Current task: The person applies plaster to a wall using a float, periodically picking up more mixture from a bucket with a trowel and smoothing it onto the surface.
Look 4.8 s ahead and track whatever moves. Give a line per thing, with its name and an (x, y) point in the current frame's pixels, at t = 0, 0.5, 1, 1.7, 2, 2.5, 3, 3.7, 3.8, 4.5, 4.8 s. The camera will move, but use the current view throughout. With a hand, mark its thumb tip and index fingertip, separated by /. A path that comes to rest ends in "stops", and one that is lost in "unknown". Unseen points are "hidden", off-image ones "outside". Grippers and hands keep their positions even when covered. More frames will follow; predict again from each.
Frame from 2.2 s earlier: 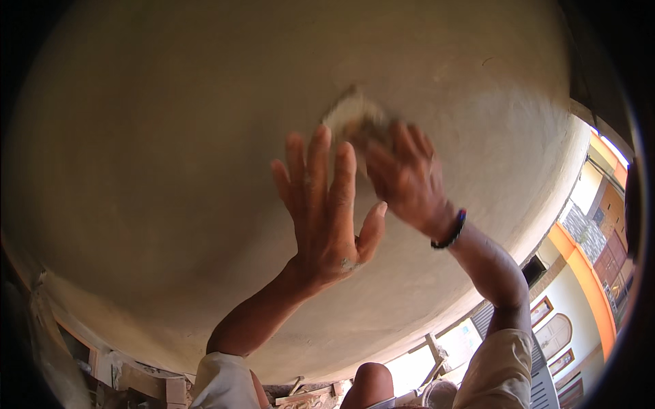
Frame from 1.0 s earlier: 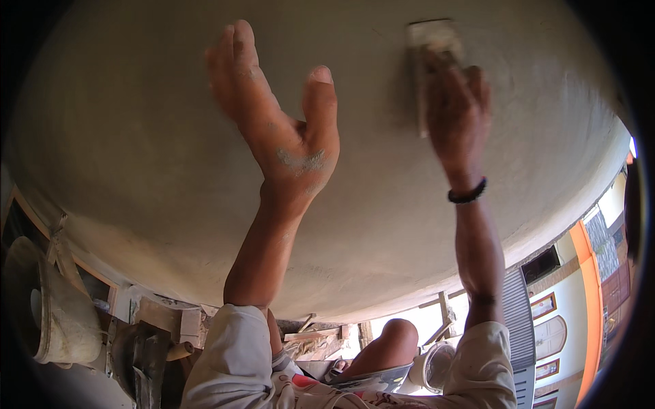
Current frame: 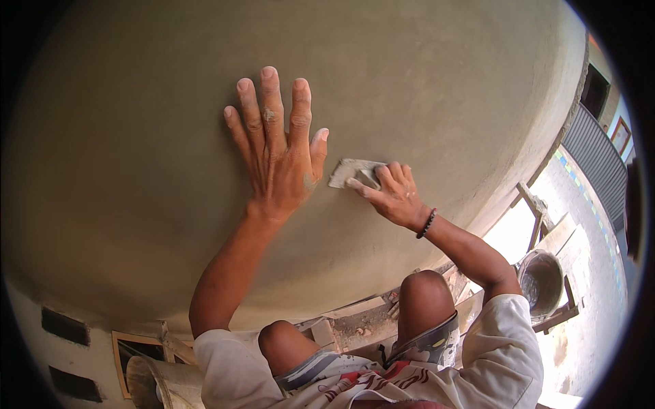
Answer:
small rectangular plastering float: (358, 175) (437, 169) (458, 167) (432, 171) (465, 183) (456, 171) (469, 141) (419, 171) (423, 131) (502, 51) (459, 109)
left hand: (326, 137)/(307, 83) (370, 141)/(376, 90) unknown
right hand: (374, 186)/(351, 184) (433, 178)/(433, 166) (457, 171)/(464, 158) (424, 180)/(432, 164) (463, 182)/(468, 174) (456, 171)/(461, 160) (467, 148)/(472, 134) (415, 183)/(415, 167) (420, 151)/(421, 134) (508, 50)/(509, 38) (457, 112)/(462, 94)

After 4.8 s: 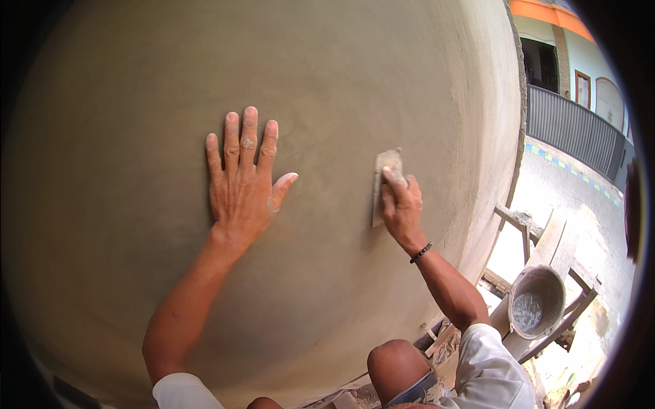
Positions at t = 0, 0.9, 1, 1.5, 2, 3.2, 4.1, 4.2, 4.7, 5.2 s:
small rectangular plastering float: (386, 186) (417, 89) (361, 93) (360, 70) (415, 18) (184, 71) (49, 147) (77, 211) (109, 225) (165, 262)
left hand: (291, 175)/(272, 122) (254, 155)/(214, 109) (242, 161)/(205, 118) (238, 162)/(203, 119) (236, 156)/(200, 112) (156, 197)/(111, 176) (222, 301)/(166, 285) (235, 310)/(185, 292) (272, 342)/(255, 328) (292, 351)/(289, 339)
right hand: (386, 188)/(384, 170) (419, 80)/(417, 65) (363, 91)/(352, 75) (361, 62)/(354, 45) (412, 5)/outside (180, 64)/(161, 58) (40, 154)/(35, 146) (75, 205)/(63, 203) (119, 224)/(105, 220) (186, 256)/(168, 257)

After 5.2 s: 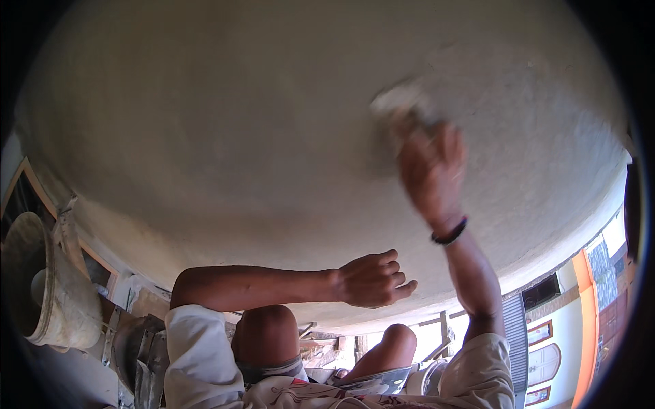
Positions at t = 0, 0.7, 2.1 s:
small rectangular plastering float: (403, 115) (469, 225) (386, 138)
left hand: (394, 291)/(411, 282) (335, 298)/(343, 289) (347, 304)/(348, 293)
right hand: (437, 148)/(427, 126) (465, 237)/(462, 222) (402, 170)/(396, 154)

